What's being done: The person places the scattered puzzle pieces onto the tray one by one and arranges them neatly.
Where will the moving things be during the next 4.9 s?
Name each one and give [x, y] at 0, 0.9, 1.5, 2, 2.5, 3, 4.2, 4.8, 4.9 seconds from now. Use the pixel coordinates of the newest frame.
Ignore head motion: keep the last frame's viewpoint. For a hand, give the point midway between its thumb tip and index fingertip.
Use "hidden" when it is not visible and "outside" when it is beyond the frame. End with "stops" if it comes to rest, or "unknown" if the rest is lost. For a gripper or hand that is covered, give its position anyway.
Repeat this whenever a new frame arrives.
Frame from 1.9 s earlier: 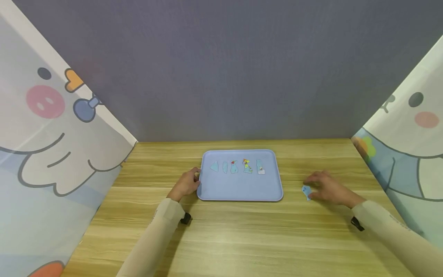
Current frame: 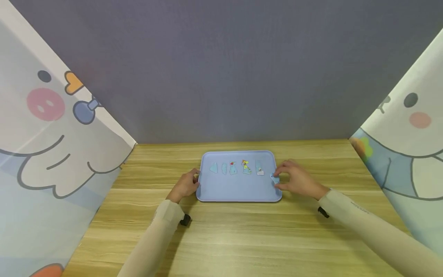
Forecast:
light blue curved puzzle piece: [275, 180] [230, 181] [225, 185] stops
right hand: [277, 186] [229, 187] [223, 192] [224, 191] [237, 181] [266, 177] [329, 190] [336, 195] [336, 195]

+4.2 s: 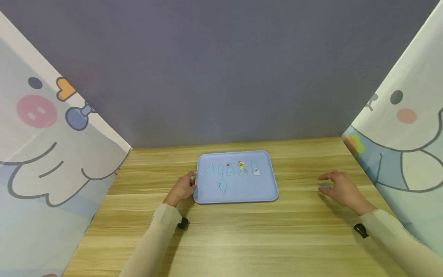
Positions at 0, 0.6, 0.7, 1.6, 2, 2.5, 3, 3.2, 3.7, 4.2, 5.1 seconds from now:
small light blue jagged puzzle piece: [325, 187] [326, 189] [325, 188] [314, 178] [295, 178] [269, 175] [245, 180] [240, 184] [238, 187] stops
right hand: [323, 187] [330, 192] [330, 192] [318, 181] [298, 181] [269, 179] [244, 185] [240, 189] [238, 191] [251, 183] [303, 182]

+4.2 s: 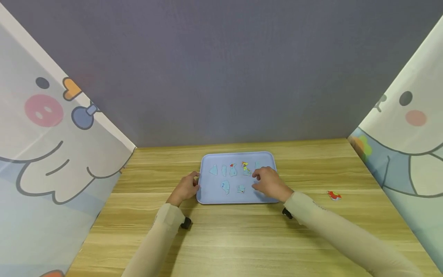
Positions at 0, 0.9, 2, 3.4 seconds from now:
red puzzle piece: [334, 195] hidden [334, 194] [287, 183]
right hand: [254, 185] [308, 184] [338, 200] [289, 188]

